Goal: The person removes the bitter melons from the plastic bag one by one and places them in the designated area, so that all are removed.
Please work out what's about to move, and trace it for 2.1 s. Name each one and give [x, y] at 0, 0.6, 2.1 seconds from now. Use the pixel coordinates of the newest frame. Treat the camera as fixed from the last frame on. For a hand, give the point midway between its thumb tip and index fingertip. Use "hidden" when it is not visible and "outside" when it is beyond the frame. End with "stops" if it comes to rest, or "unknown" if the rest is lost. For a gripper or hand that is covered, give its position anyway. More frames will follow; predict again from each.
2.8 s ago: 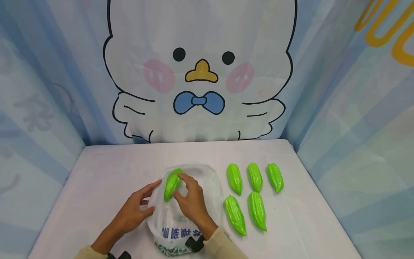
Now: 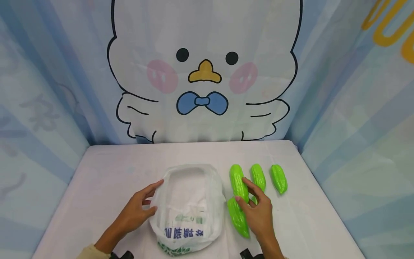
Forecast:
green bitter melon: [239, 186] [279, 197] [285, 210]
right hand: [240, 186] [278, 195] [284, 208]

